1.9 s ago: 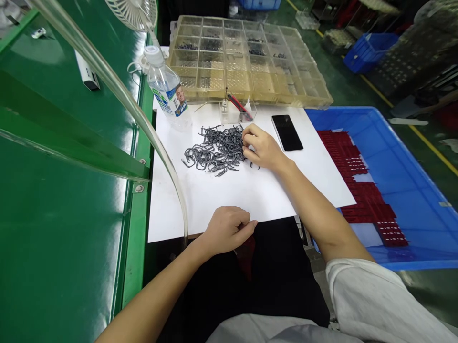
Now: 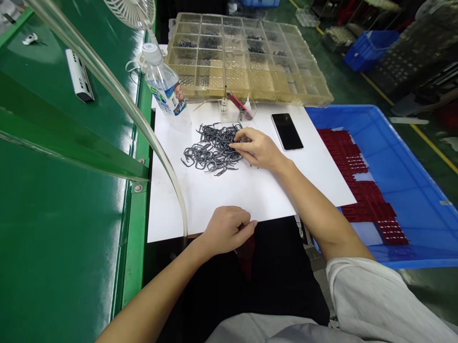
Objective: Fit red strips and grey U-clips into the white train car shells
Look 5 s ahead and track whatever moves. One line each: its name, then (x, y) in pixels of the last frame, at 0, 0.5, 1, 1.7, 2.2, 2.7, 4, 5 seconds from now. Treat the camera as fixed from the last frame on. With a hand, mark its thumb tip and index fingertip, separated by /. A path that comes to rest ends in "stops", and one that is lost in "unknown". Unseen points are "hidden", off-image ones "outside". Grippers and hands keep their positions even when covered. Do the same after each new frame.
right hand: (237, 147)/(228, 148) (239, 144)/(232, 143) (243, 141)/(231, 141) (241, 147)/(230, 145) (242, 143)/(228, 141) (244, 139)/(231, 134) (235, 147)/(227, 148) (248, 137)/(243, 138)

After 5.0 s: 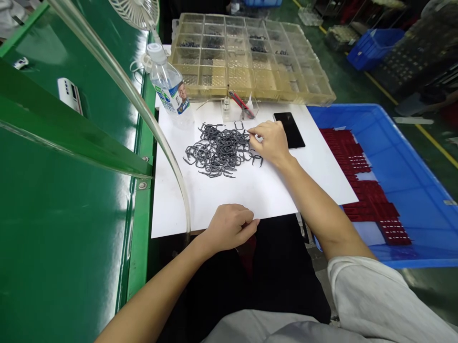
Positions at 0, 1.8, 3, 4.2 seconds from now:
white train car shell: (70, 97) (51, 268) outside outside
left hand: (255, 219)/(239, 228) (99, 212)/(92, 204) (224, 328)/(237, 293) (209, 307)/(218, 315)
right hand: (250, 136)/(244, 137) (241, 137)/(235, 137) unknown

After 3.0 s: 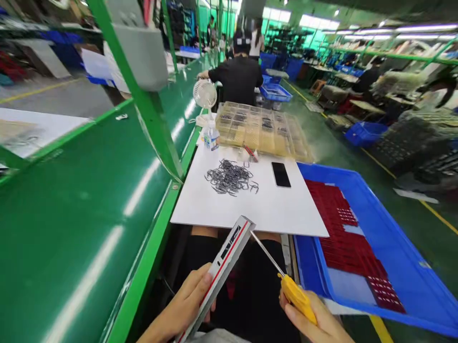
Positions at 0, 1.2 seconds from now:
white train car shell: (218, 273) (203, 249)
left hand: (209, 276)/(220, 278) (203, 260)/(203, 281)

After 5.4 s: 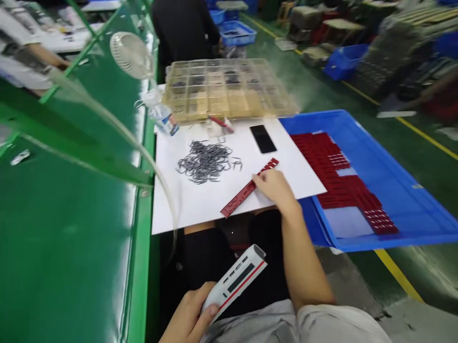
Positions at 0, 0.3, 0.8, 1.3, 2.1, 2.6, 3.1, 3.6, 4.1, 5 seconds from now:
white train car shell: hidden (226, 267) (233, 239) (258, 181) (261, 183) (260, 184) (280, 251) (255, 302) (246, 321) (242, 297)
red plastic strip: (248, 189) (248, 188) (246, 192) (260, 188) hidden hidden hidden hidden hidden hidden
right hand: (253, 176)/(254, 183) (251, 190)/(248, 183) (274, 194)/(275, 169) (285, 186)/(285, 168) (287, 187)/(286, 176) (285, 190)/(281, 173) (316, 262)/(301, 230) (320, 306)/(296, 268) (321, 325)/(291, 281) (270, 304)/(261, 266)

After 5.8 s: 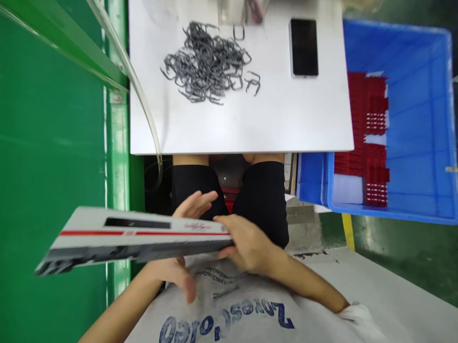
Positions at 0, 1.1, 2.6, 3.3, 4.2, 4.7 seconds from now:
white train car shell: (143, 238) (205, 196) (204, 212) (209, 225) (225, 225) (223, 224)
grey U-clip: (253, 86) (256, 84) (215, 191) hidden hidden hidden
left hand: (179, 296)/(189, 197) (204, 209)/(205, 210) (211, 231)/(204, 226) (211, 239)/(211, 235) (217, 239)/(218, 236) (215, 238)/(216, 235)
right hand: (212, 255)/(211, 213) (254, 93)/(251, 83) (232, 202)/(202, 194) (234, 237)/(212, 212) (254, 228)/(238, 217) (256, 228)/(236, 215)

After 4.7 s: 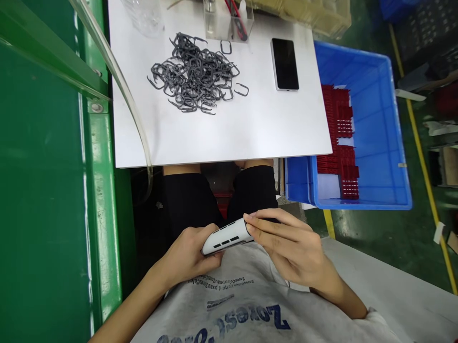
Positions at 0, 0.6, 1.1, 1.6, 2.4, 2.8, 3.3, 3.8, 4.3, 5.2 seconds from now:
white train car shell: (227, 236) (227, 238) (227, 232) (130, 242) (88, 228) (96, 242) (102, 249) (101, 239) (112, 225) (102, 245)
grey U-clip: (242, 90) (242, 90) (242, 90) (242, 90) (242, 90) (242, 90) (242, 90) (242, 90) (242, 90) (263, 127)
left hand: (218, 250)/(218, 247) (219, 253)/(218, 251) (220, 251)/(222, 238) (142, 262)/(152, 207) (83, 261)/(79, 211) (90, 278)/(78, 228) (86, 297)/(78, 241) (101, 270)/(97, 221) (104, 261)/(136, 218) (10, 231)/(105, 234)
right hand: (261, 237)/(244, 228) (256, 239)/(241, 229) (242, 232)/(239, 207) (240, 223)/(237, 220) (216, 202)/(202, 199) (221, 210)/(208, 202) (223, 211)/(210, 201) (218, 212)/(207, 203) (245, 101)/(242, 89) (259, 135)/(261, 128)

